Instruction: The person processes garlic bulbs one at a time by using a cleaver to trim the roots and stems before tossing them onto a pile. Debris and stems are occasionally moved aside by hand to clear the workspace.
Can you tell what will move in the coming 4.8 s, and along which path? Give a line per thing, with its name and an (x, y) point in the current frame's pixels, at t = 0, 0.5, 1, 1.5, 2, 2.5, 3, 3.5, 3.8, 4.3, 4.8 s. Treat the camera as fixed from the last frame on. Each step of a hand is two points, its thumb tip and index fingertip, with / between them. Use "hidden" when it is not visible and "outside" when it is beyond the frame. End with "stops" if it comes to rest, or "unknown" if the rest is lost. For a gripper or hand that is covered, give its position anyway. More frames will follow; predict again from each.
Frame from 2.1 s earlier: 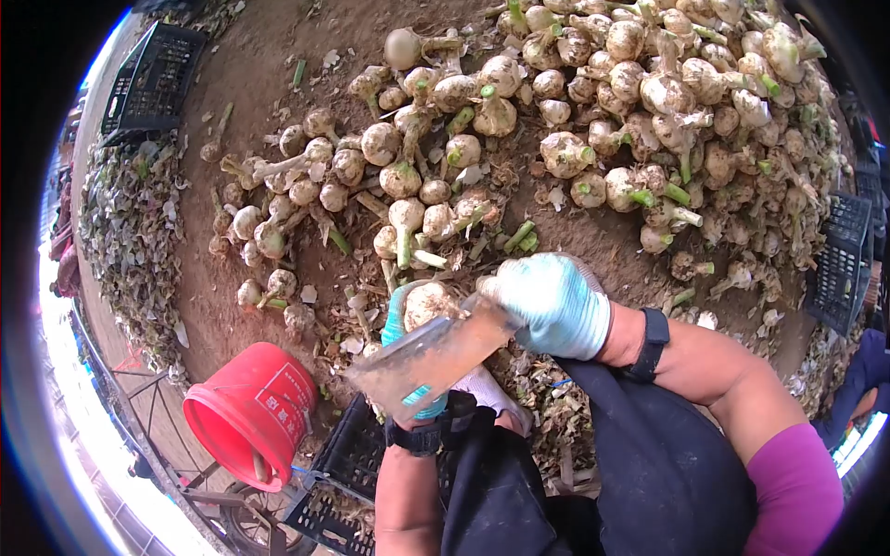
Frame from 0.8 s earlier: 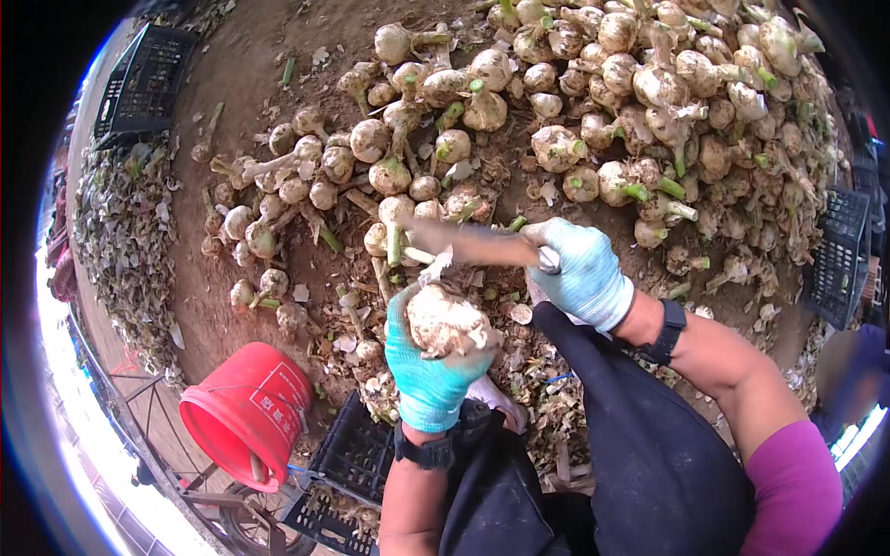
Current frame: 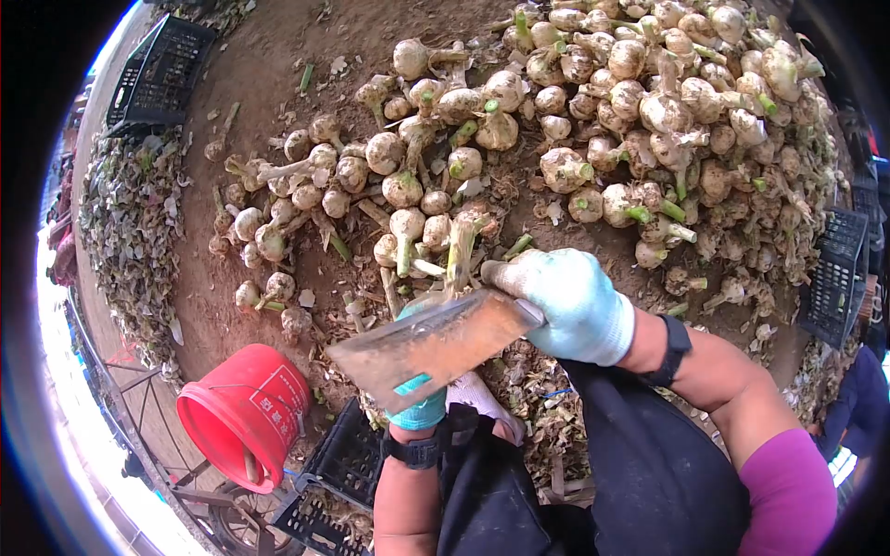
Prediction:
cleaver: (431, 347) (520, 190) (479, 240) (430, 371) (443, 221) (460, 277) (514, 188) (430, 349) (433, 373) (456, 208) (447, 305)
garlic bulb: (664, 190) (768, 108) (615, 296) stops
garlic bulb: (406, 224) (406, 224) (419, 270) (434, 315) (455, 319) (432, 332) (731, 54) hidden hidden hidden hidden
garlic bulb: (387, 250) (387, 250) (387, 250) (387, 250) (387, 250) (387, 250) (381, 264) (444, 293) (448, 314) (469, 310) (430, 329)
left hand: (417, 333)/(420, 307) (415, 216)/(382, 190) (415, 299)/(406, 254) (418, 317)/(423, 288) (487, 343)/(452, 278) (444, 321)/(438, 306) (376, 282)/(375, 239) (459, 299)/(442, 266) (465, 317)/(447, 288) (496, 330)/(444, 270) (438, 321)/(431, 305)
right hand: (512, 302)/(497, 280) (553, 254)/(561, 229) (541, 266)/(546, 253) (504, 331)/(490, 304) (472, 323)/(471, 309) (532, 270)/(519, 257) (538, 260)/(549, 238) (512, 318)/(505, 301) (506, 328)/(498, 309) (477, 298)/(481, 288) (525, 286)/(511, 272)

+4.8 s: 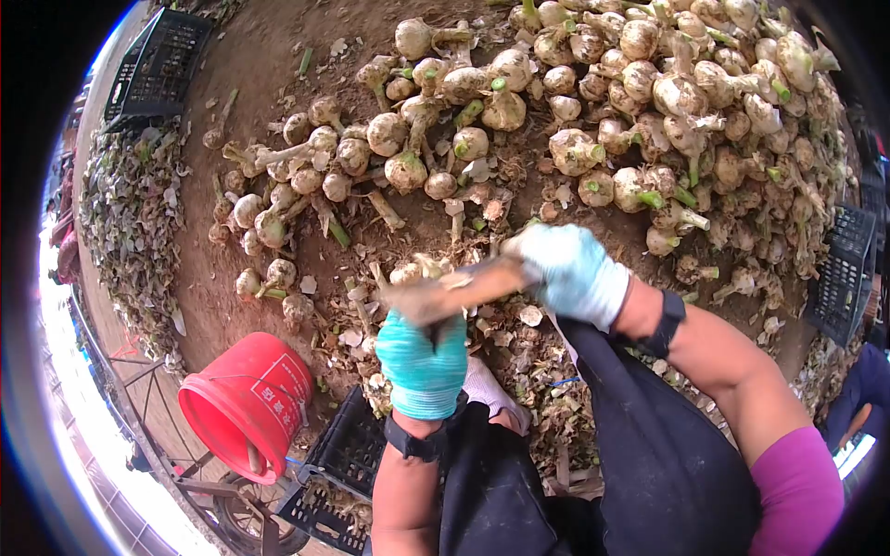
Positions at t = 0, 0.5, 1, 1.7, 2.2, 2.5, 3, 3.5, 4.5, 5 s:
cleaver: (452, 292) (507, 192) (437, 288) (526, 199) (419, 253) (492, 229) (510, 195) (438, 296) (438, 215) (433, 354)
garlic bulb: (434, 317) (804, 68) hidden hidden hidden hidden hidden hidden hidden hidden
garlic bulb: (405, 275) (405, 275) (406, 303) (482, 356) (466, 323) (402, 309) (734, 81) hidden hidden hidden
garlic bulb: (437, 270) (437, 270) (437, 270) (437, 270) (437, 270) (437, 270) (440, 272) (459, 324) (453, 293) (439, 302)
left hand: (442, 308)/(435, 291) (409, 285)/(372, 270) (437, 308)/(401, 273) (482, 344)/(469, 294) (442, 300)/(444, 269) (421, 303)/(414, 280) (453, 289)/(422, 260) (474, 326)/(464, 291) (474, 327)/(440, 268) (448, 306)/(436, 270)
right hand: (534, 272)/(519, 257) (545, 259)/(554, 237) (511, 292)/(511, 271) (527, 249)/(536, 235) (495, 313)/(487, 272) (545, 246)/(547, 237) (542, 262)/(553, 243) (516, 296)/(517, 279) (486, 306)/(486, 271) (515, 315)/(508, 298)

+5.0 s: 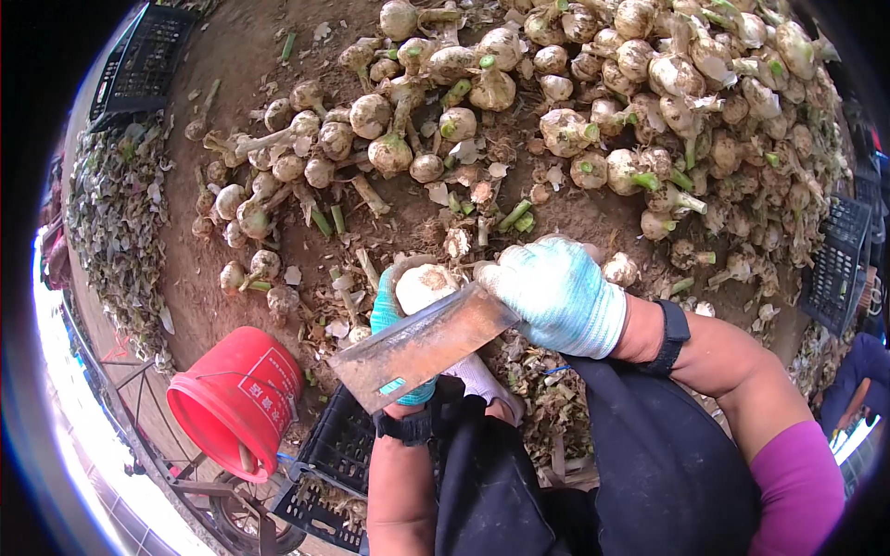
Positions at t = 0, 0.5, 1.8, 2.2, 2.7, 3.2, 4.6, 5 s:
cleaver: (420, 345) (509, 206) (421, 369) (500, 157) (418, 292) (513, 165) (411, 258) (431, 365)
garlic bulb: hidden hidden (437, 299) (464, 298) (425, 315) (787, 139) hidden hidden
garlic bulb: (359, 335) (359, 335) (359, 335) (359, 335) (359, 335) (359, 335) (438, 300) (449, 297)
left hand: (435, 294)/(422, 255) (469, 317)/(431, 256) (449, 307)/(430, 268) (510, 327)/(449, 259) (447, 307)/(435, 283) (406, 315)/(387, 269) (460, 324)/(426, 271) (452, 303)/(441, 272)
right hand: (507, 302)/(499, 284) (538, 237)/(539, 217) (503, 320)/(482, 293) (514, 254)/(522, 249) (503, 295)/(483, 265) (532, 238)/(543, 215) (489, 299)/(490, 269) (516, 315)/(497, 289)

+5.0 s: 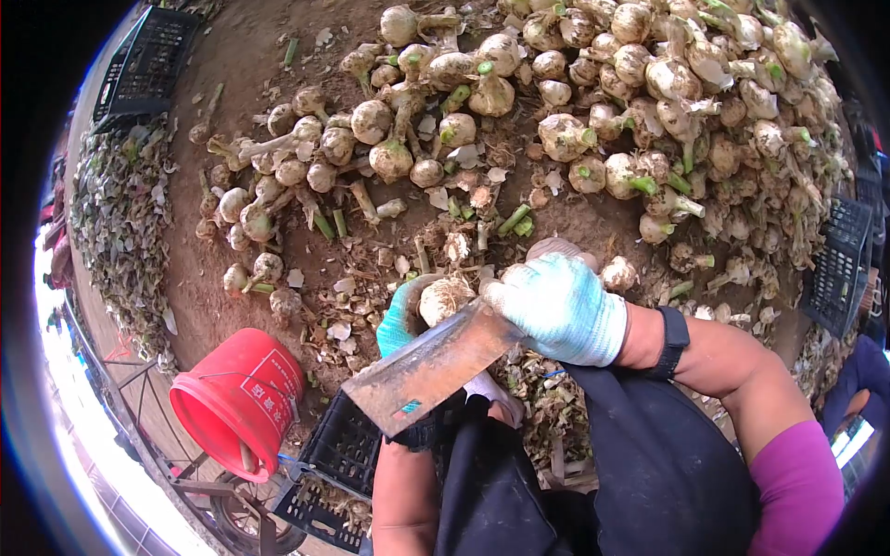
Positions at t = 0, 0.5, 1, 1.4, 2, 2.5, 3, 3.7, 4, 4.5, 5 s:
cleaver: (428, 367) (530, 201) (498, 175) (402, 292) (448, 286) (463, 177) (487, 203) (530, 133) (470, 186) (426, 341) (493, 155)
garlic bulb: (446, 300) (416, 286) hidden hidden hidden hidden hidden hidden hidden hidden hidden
garlic bulb: (285, 302) (285, 302) (283, 301) (374, 277) (466, 322) (474, 287) (410, 298) hidden hidden hidden hidden
garlic bulb: (391, 158) (391, 158) (391, 158) (391, 158) (391, 158) (391, 158) (391, 158) (400, 181) (458, 252) (446, 272) (454, 303)
garlic bulb: (371, 121) (371, 121) (371, 121) (371, 121) (371, 121) (371, 121) (371, 121) (362, 139) (384, 188) stops
left hand: (449, 306)/(439, 275) (458, 311)/(436, 261) (297, 307)/(257, 299) (385, 298)/(349, 270) (480, 309)/(462, 270) (441, 290)/(425, 248) (430, 288)/(423, 269) (401, 216)/(410, 170) (452, 259)/(449, 228) (413, 288)/(429, 235) (489, 316)/(460, 266)
right hand: (512, 318)/(494, 293) (532, 236)/(541, 222) (520, 243)/(533, 223) (483, 284)/(466, 258) (525, 268)/(515, 253) (495, 291)/(487, 262) (536, 234)/(540, 221) (545, 211)/(555, 190) (518, 256)/(524, 233) (517, 303)/(504, 276) (513, 237)/(521, 232)

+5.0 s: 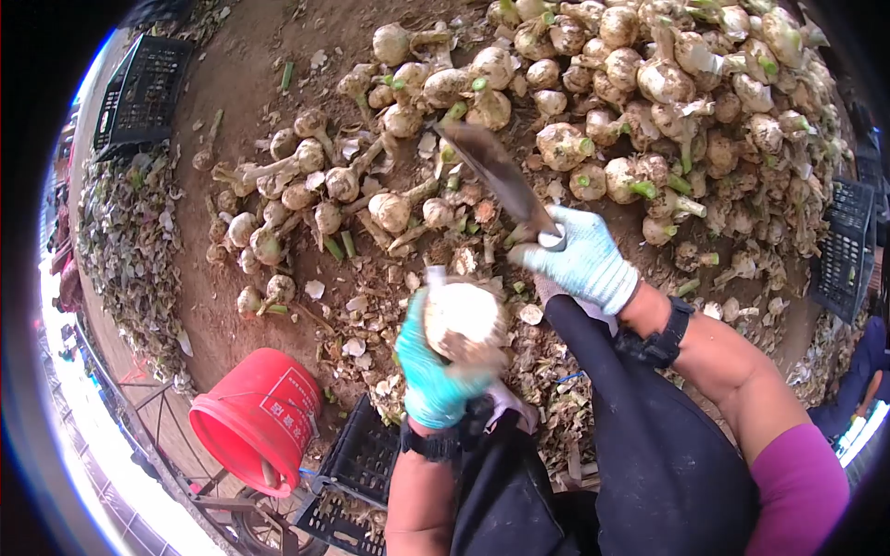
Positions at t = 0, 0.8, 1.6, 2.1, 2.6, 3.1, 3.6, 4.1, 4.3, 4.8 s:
cleaver: (492, 172) (515, 237) (510, 192) (464, 236) (436, 196) (439, 369) (440, 378) (485, 211) (496, 206) (517, 184)
garlic bulb: (463, 321) (414, 319) hidden hidden hidden hidden hidden hidden hidden hidden
garlic bulb: (389, 211) (389, 211) (429, 269) (412, 341) (450, 300) (444, 304) (448, 312) (470, 345) (453, 327) (786, 95)
left hand: (496, 332)/(467, 285) (426, 308)/(408, 275) (443, 285)/(427, 268) (438, 343)/(422, 310) (483, 339)/(422, 270) (470, 311)/(439, 267) (444, 316)/(455, 292) (494, 360)/(488, 307) (478, 351)/(456, 287) (422, 255)/(384, 227)
right hand: (517, 252)/(525, 246) (530, 260)/(533, 244) (526, 254)/(531, 230) (515, 265)/(515, 255) (467, 294)/(474, 284) (520, 321)/(506, 301) (520, 322)/(498, 301) (534, 240)/(538, 227) (530, 258)/(538, 238) (539, 252)/(546, 232)

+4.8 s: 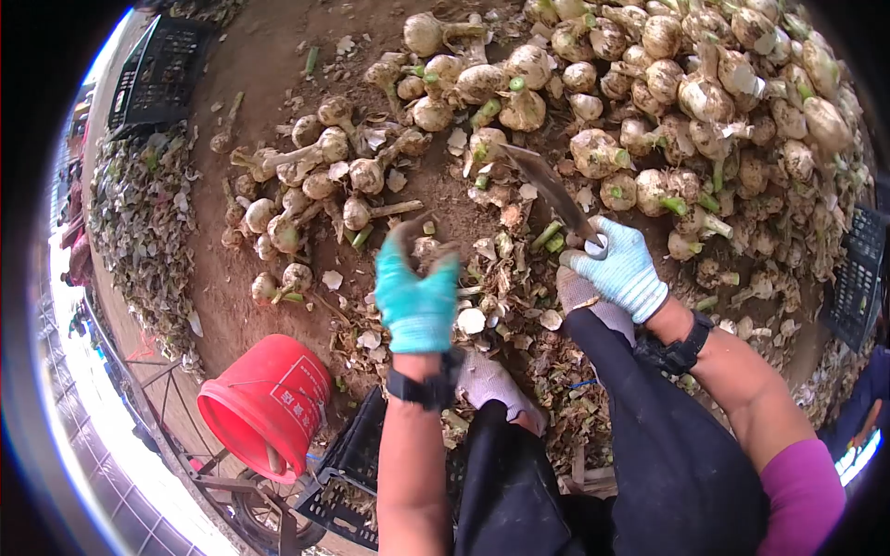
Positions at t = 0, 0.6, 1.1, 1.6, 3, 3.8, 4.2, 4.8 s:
cleaver: (549, 190) (460, 329) (505, 229) (432, 295) (464, 276) (480, 207) (450, 267) (523, 173)
garlic bulb: (426, 250) (481, 285) (502, 340) (479, 330) hidden hidden hidden hidden
garlic bulb: (356, 213) (356, 213) (356, 213) (356, 213) (455, 255) (489, 304) (463, 307) (776, 99)
left hand: (449, 257)/(410, 226) (460, 294)/(467, 260) (525, 349)/(489, 295) (458, 312)/(471, 287) (455, 273)/(433, 234) (524, 326)/(473, 269) (472, 301)/(471, 284) (369, 161)/(387, 191)
right hand: (567, 261)/(574, 241) (542, 307)/(530, 285) (554, 263)/(559, 255) (500, 339)/(491, 295) (540, 274)/(533, 256) (508, 302)/(510, 284) (516, 297)/(510, 267) (543, 242)/(556, 224)

